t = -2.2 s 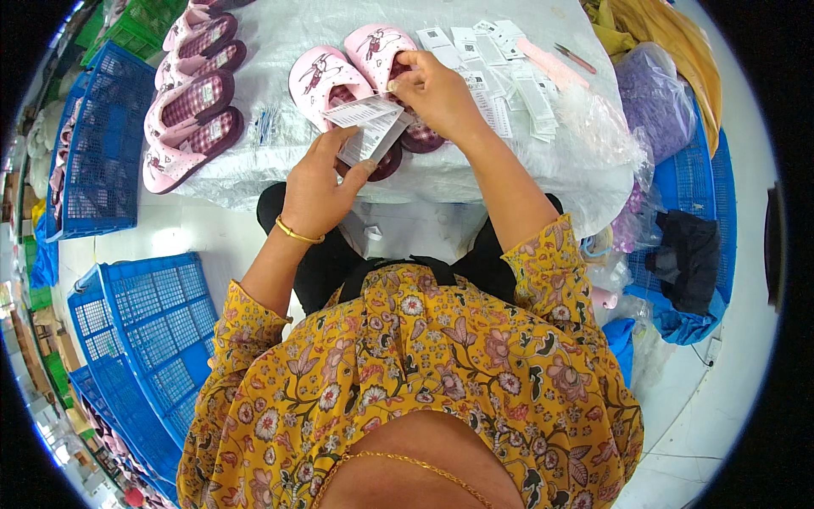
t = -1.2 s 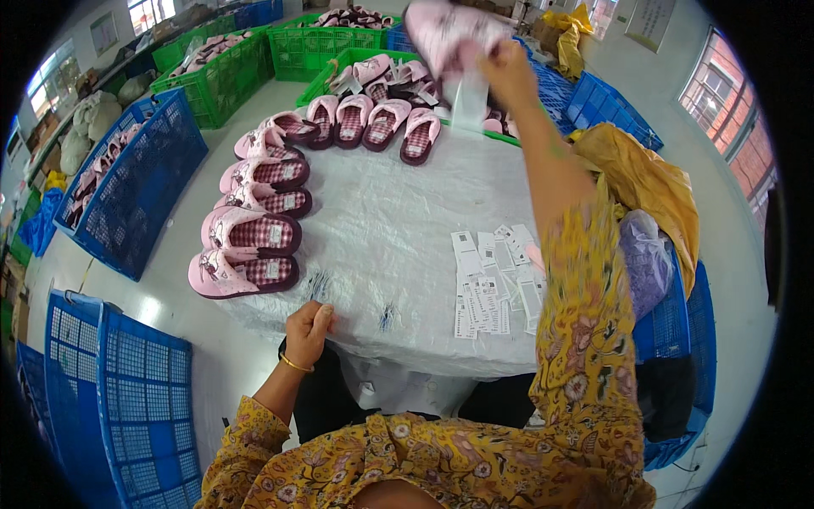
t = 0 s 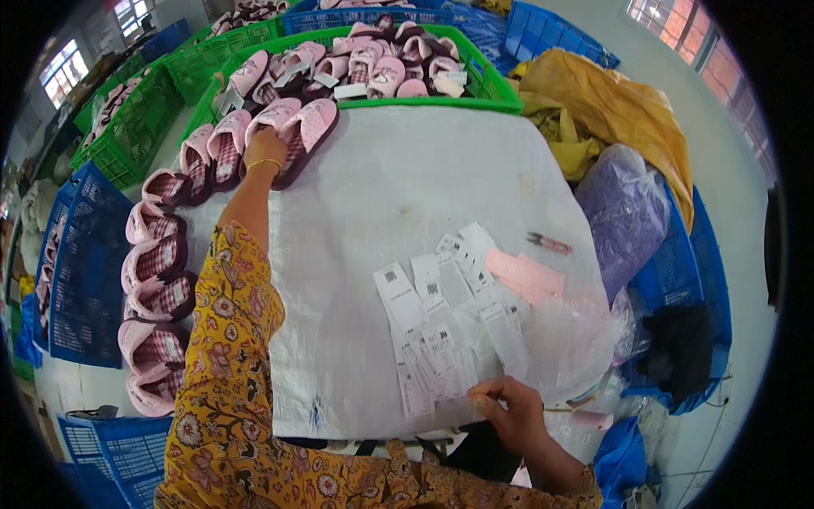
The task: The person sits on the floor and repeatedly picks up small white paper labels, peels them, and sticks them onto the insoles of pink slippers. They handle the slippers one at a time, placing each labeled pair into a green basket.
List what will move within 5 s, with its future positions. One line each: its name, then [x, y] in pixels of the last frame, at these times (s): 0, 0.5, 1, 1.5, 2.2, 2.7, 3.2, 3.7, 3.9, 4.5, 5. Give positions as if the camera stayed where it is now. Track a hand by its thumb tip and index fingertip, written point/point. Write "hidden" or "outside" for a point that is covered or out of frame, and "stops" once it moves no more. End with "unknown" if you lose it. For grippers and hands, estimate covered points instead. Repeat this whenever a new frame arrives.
pair of pink slippers: [293, 135] [290, 304] [316, 344] [307, 335] [314, 363] stops
pink paper tag: hidden hidden hidden [486, 236] [477, 387] [535, 305] [550, 291] [549, 310] [548, 315] [552, 320] [569, 387]
left hand: [278, 135]/[273, 132] [251, 305]/[241, 303] [308, 358]/[286, 361] [312, 357]/[287, 353] [467, 379]/[461, 386] [529, 286]/[525, 291] [554, 276]/[554, 275] [557, 292]/[550, 292] [556, 298]/[550, 299] [560, 304]/[553, 302] [564, 391]/[558, 380]
right hand: [475, 402]/[477, 393] [481, 399]/[481, 390] [494, 259]/[501, 244] [491, 252]/[497, 233] [494, 385]/[488, 372] [534, 385]/[542, 375] [507, 349]/[514, 342] [508, 378]/[513, 377] [484, 436]/[486, 432] [565, 439]/[564, 434] [576, 400]/[585, 372]

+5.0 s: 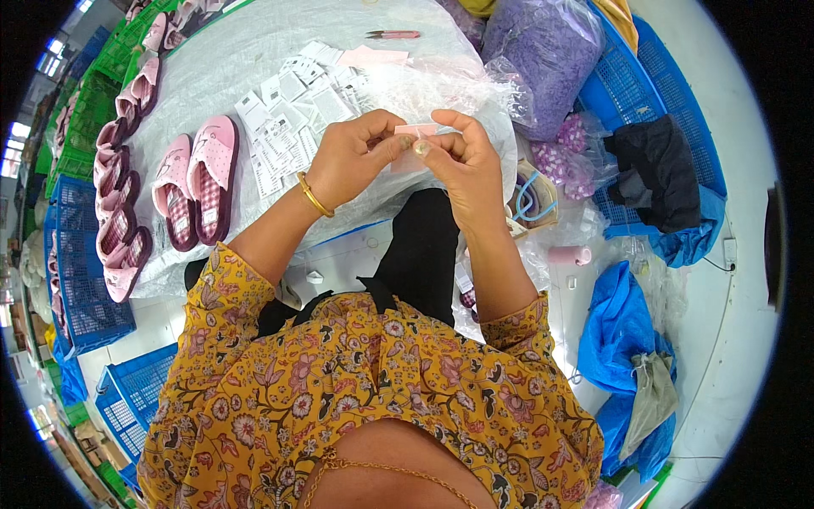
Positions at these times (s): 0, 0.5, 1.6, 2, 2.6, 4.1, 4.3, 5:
pink paper tag: [415, 137] [392, 167] hidden hidden hidden hidden hidden hidden
white printed label: hidden hidden [269, 169] [268, 168] [251, 182] [304, 230] [306, 250] [315, 239]
left hand: [406, 141]/[404, 135] [399, 161]/[402, 153] [279, 201]/[271, 184] [276, 188]/[264, 176] [263, 217]/[258, 215] [306, 248]/[310, 238] [314, 247]/[316, 236] [317, 219]/[318, 221]
right hand: [420, 145]/[433, 120] [416, 159]/[424, 145] [358, 213]/[358, 206] [353, 219]/[354, 213] [351, 216]/[354, 214] [322, 237]/[319, 227] [323, 240]/[324, 230] [343, 213]/[347, 198]

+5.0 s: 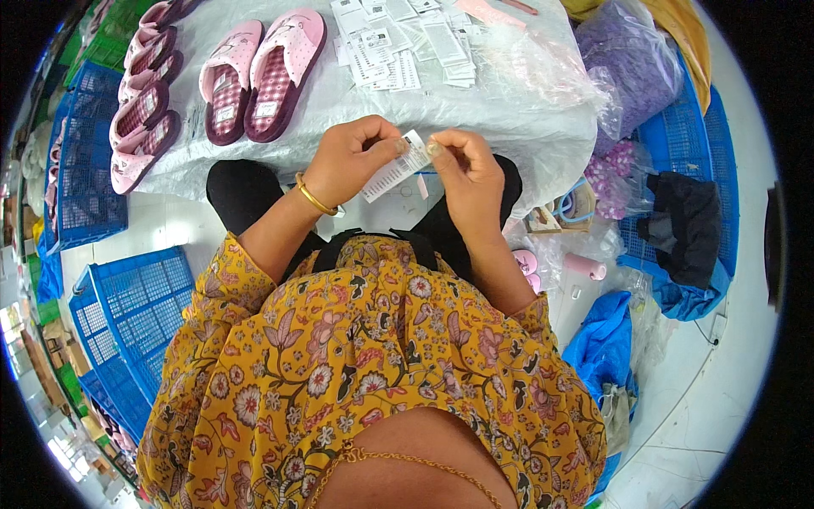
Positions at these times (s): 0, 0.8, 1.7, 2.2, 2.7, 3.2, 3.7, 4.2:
white printed label: [394, 167] [407, 167] [417, 173] [427, 183] [412, 154] [422, 166] [421, 166] [422, 175]
white label with grey panel: hidden hidden hidden [397, 22] [418, 97] [404, 143] [402, 135] [414, 141]
left hand: [401, 147]/[398, 149] [400, 162]/[397, 162] [403, 49]/[398, 42] [401, 16]/[395, 11] [392, 103]/[407, 94] [390, 135]/[393, 137] [385, 144]/[379, 143] [389, 153]/[387, 147]
right hand: [432, 150]/[440, 136] [417, 174]/[419, 165] [437, 164]/[438, 154] [443, 166]/[442, 162] [452, 103]/[447, 101] [428, 118]/[427, 113] [430, 136]/[434, 120] [433, 140]/[435, 129]

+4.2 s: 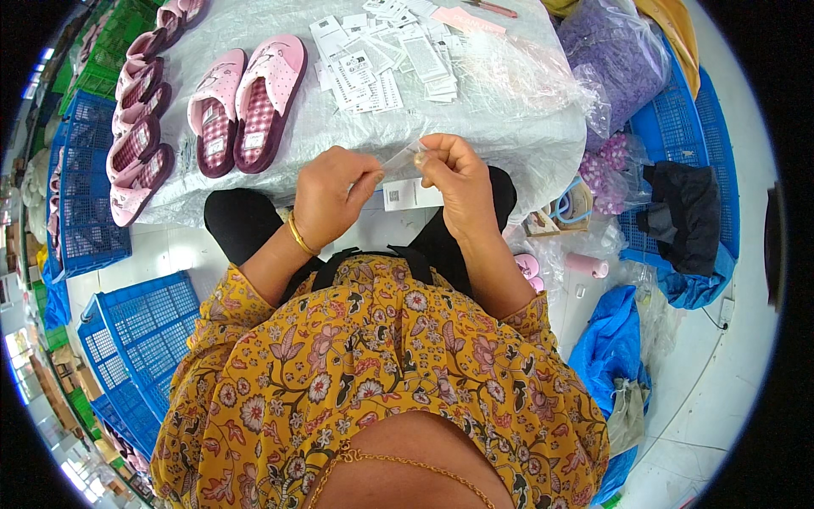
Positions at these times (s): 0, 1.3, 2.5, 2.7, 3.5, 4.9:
white printed label: [410, 195] [411, 192] [417, 181] [411, 186] [417, 164] [356, 230]
white label with grey panel: [399, 162] [406, 185] [413, 181] [406, 186] [410, 167] [320, 211]
small white QR label: hidden [357, 16] [351, 26] [346, 23] [420, 97] hidden
left hand: [375, 175]/[373, 169] [411, 163]/[406, 161] [350, 37]/[343, 31] [345, 34]/[342, 29] [401, 110]/[394, 103] [230, 104]/[248, 96]
right hand: [418, 159]/[419, 147] [418, 176]/[421, 164] [425, 166]/[427, 159] [422, 171]/[424, 164] [416, 112]/[423, 94] [343, 199]/[344, 192]

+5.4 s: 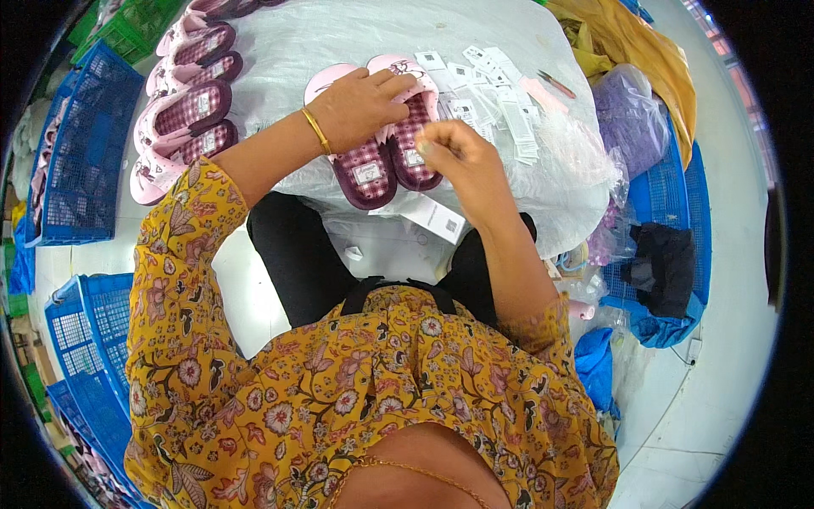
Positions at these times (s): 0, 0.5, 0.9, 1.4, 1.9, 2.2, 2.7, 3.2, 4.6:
white printed label: [435, 218] [422, 212] [421, 213] [421, 210] [414, 218] [394, 236] [389, 235] [390, 235] hidden
white label with grey panel: [392, 209] [379, 214] [378, 215] [377, 217] hidden hidden hidden hidden hidden
left hand: [380, 120]/[400, 112] [387, 117]/[389, 111] [383, 122]/[391, 115] [387, 121]/[395, 120] [393, 103]/[396, 99] [381, 104]/[388, 95] [358, 133]/[370, 125] [360, 135]/[371, 126] [362, 119]/[370, 109]
right hand: [422, 149]/[421, 142] [404, 146]/[413, 130] [404, 150]/[411, 132] [399, 138]/[410, 124] [402, 122]/[405, 116] [399, 114]/[396, 113] [385, 149]/[392, 132] [384, 144]/[394, 127] [397, 218]/[406, 213]

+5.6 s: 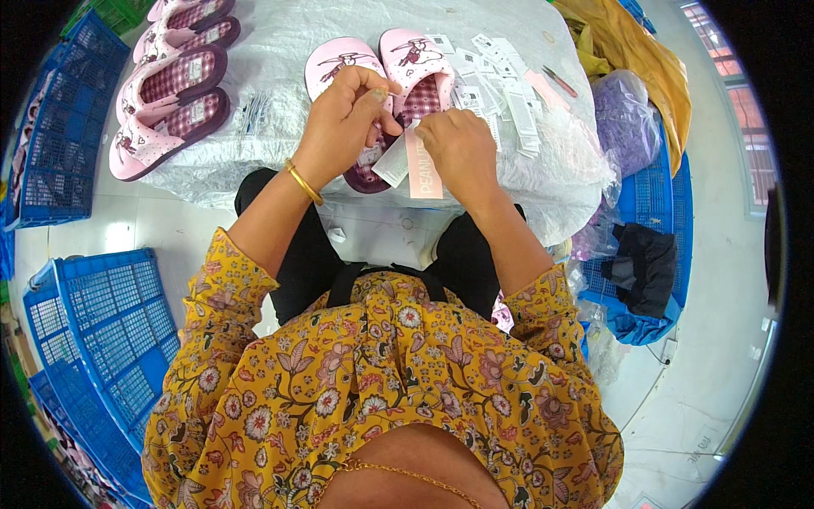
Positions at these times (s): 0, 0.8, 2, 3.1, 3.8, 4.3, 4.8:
pair of pink slippers: [382, 97] [382, 97] [382, 97] [379, 97] outside hidden hidden
pair of pink slippers: [169, 107] [169, 107] [169, 107] [169, 107] [169, 107] [179, 111] [210, 92]
pink paper tag: [424, 165] [412, 157] [411, 166] [423, 140] hidden hidden hidden
left hand: [379, 91]/[384, 93] [416, 118]/[411, 115] [413, 120]/[411, 118] [302, 90]/[301, 88] [310, 97]/[302, 91] [165, 114]/[162, 84] [166, 94]/[171, 90]
right hand: [423, 134]/[429, 129] [429, 125]/[430, 118] [417, 134]/[426, 126] [385, 109]/[399, 82] unknown

